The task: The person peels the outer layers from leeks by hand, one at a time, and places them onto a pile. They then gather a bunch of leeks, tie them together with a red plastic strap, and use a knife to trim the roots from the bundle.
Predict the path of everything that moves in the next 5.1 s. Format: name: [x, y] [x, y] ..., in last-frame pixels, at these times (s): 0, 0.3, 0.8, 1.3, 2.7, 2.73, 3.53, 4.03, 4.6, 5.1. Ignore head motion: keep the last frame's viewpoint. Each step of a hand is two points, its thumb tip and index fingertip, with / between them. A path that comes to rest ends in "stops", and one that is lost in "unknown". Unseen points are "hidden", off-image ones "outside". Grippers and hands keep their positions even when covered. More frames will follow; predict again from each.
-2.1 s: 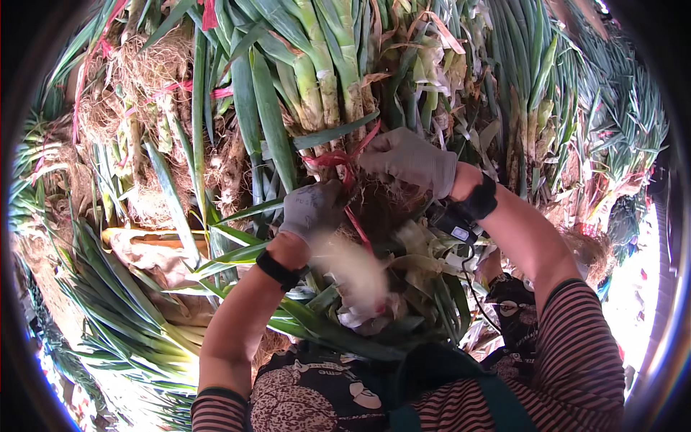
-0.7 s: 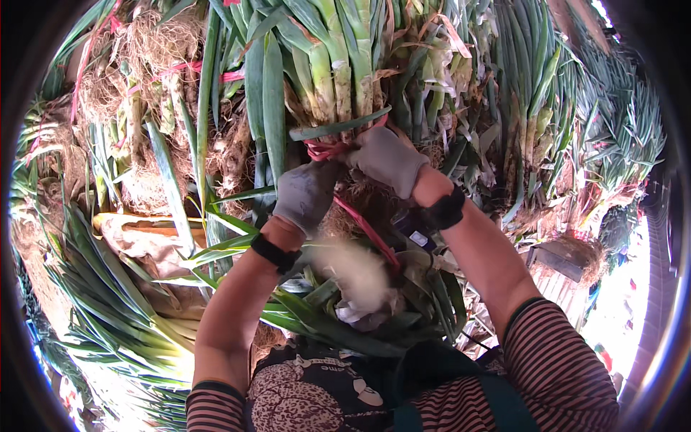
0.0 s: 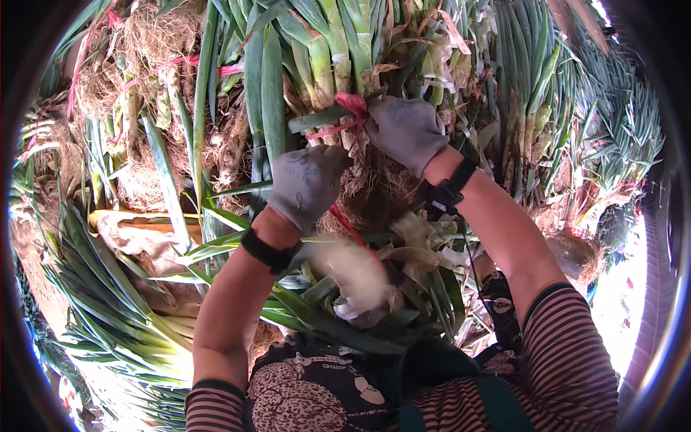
leek bundle with pale stalks: [322, 32] [322, 32] [322, 32] [322, 32] [322, 32] [322, 32] [318, 7] [322, 13] [339, 17] [339, 17]
red plastic strap: [345, 121] [348, 145] [353, 143] [345, 142] [359, 154] [365, 149] [377, 170] [366, 173] [323, 162] [420, 133]
left hand: [334, 165]/[340, 160] [318, 183]/[321, 175] [327, 162]/[326, 138] [326, 160]/[320, 144] [334, 157]/[331, 146] [338, 158]/[334, 148] [344, 190]/[336, 194] [298, 203]/[302, 212] [305, 240]/[305, 240] [205, 203]/[226, 202]
right hand: [371, 124]/[382, 120] [399, 138]/[400, 152] [370, 141]/[373, 135] [380, 137]/[388, 102] [406, 138]/[398, 146] [403, 128]/[393, 137] [381, 157]/[372, 137] [397, 188]/[397, 176] [393, 205]/[402, 198] [450, 171]/[462, 167]

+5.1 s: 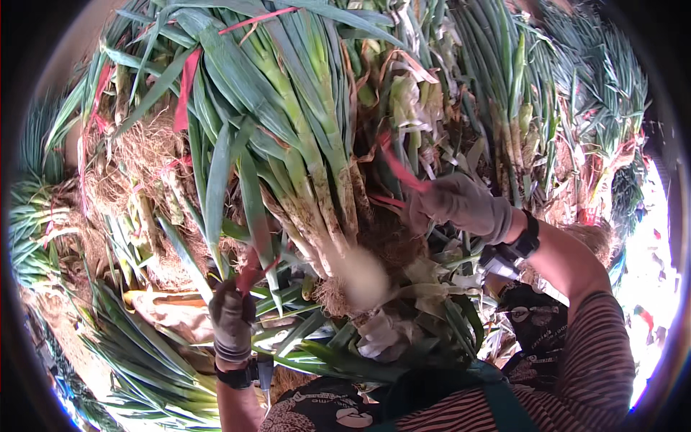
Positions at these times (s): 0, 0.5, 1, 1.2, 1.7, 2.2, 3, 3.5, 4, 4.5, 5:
leek bundle with pale stalks: [292, 124] [292, 124] [292, 124] [292, 124] [292, 124] [292, 124] [292, 124] [292, 124] [292, 124] [267, 75] [364, 80]
leek bundle with muddy stalks: hidden hidden hidden hidden hidden [461, 113] [382, 51] [400, 74] [430, 143] [419, 146] [440, 148]
red plastic strap: hidden hidden hidden hidden hidden hidden hidden [403, 163] [444, 273] [439, 276] [454, 297]
red plastic strap: hidden hidden hidden hidden hidden hidden hidden hidden [398, 62] [404, 68] [418, 63]
left hand: [227, 289]/[245, 282] [217, 286]/[238, 276] outside unknown
right hand: [433, 215]/[444, 207] [670, 225]/[669, 224] [636, 290]/[636, 296] unknown

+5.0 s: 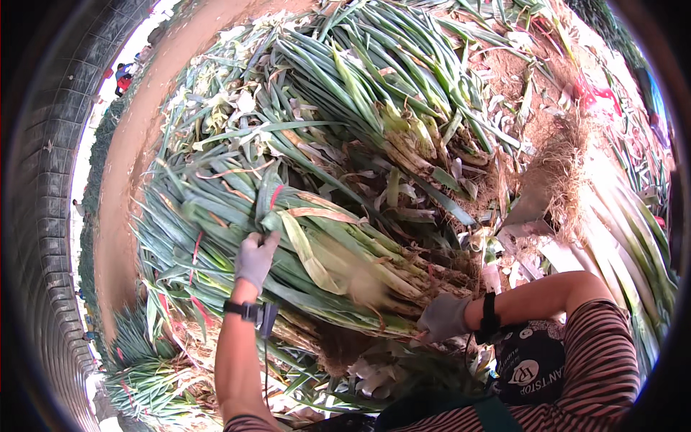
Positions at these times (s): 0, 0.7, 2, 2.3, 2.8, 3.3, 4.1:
leek bundle with muddy stalks: [318, 248] [253, 252] [295, 202] stops
red plastic strap: [419, 335] [331, 319] [359, 239] [348, 260] [357, 280] [353, 286] [371, 285]
red plastic strap: [276, 194] [196, 194] [230, 148] stops
left hand: [278, 233]/[270, 246] [225, 241]/[206, 215] [370, 252]/[359, 254] [336, 279]/[343, 286] [340, 312]/[347, 320] [338, 317]/[341, 319] [365, 308]/[363, 310]
right hand: [423, 340]/[428, 331] [324, 295]/[323, 274] [384, 295]/[373, 262] [397, 292]/[381, 268] [459, 261]/[454, 258] [501, 321]/[495, 315] unknown

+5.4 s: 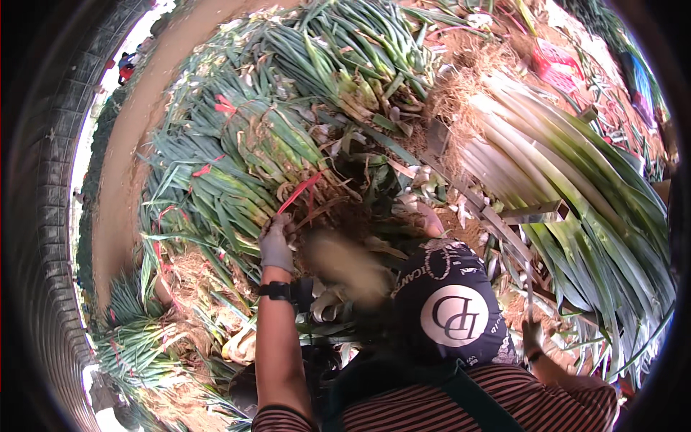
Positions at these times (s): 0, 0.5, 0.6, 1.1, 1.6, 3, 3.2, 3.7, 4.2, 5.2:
red plastic strap: [297, 194] [314, 187] [308, 189] [295, 184] [283, 191] [216, 211] [214, 216] [222, 236] [165, 352] hidden
red plastic strap: [205, 168] [205, 168] [205, 168] [205, 168] [205, 168] [201, 172] [191, 186] [195, 203] [141, 361] hidden
long steel knife: [529, 297] [523, 259] [520, 248] [395, 209] [365, 203] [240, 152] [234, 178] [211, 160] [259, 112] [255, 110]
left hand: [280, 210]/[287, 211] [280, 196]/[286, 188] [285, 196]/[292, 189] [250, 189]/[255, 188] [242, 193]/[245, 201] [196, 168]/[199, 169] [172, 188]/[180, 188] [188, 220]/[194, 226] [128, 351]/[130, 348] [193, 180]/[195, 182]
right hand: [525, 324]/[534, 321] [529, 323]/[531, 314] [523, 302]/[526, 299] [447, 233]/[458, 248] [406, 212]/[417, 229] [280, 159]/[295, 165] [264, 178]/[282, 187] [229, 180]/[242, 184] [292, 122]/[313, 133] [277, 149]/[287, 144]

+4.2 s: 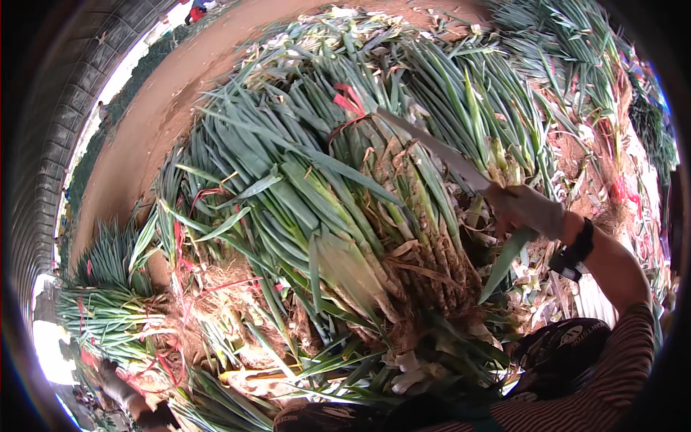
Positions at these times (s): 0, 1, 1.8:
red plastic strap: [350, 103] [350, 103] [349, 130]
long steel knife: [441, 151] [390, 129] [396, 142]
left hand: [102, 353]/[104, 347] [298, 187]/[298, 190] [338, 152]/[333, 158]
right hand: [491, 195]/[498, 216] [403, 190]/[411, 187] [406, 200]/[414, 197]

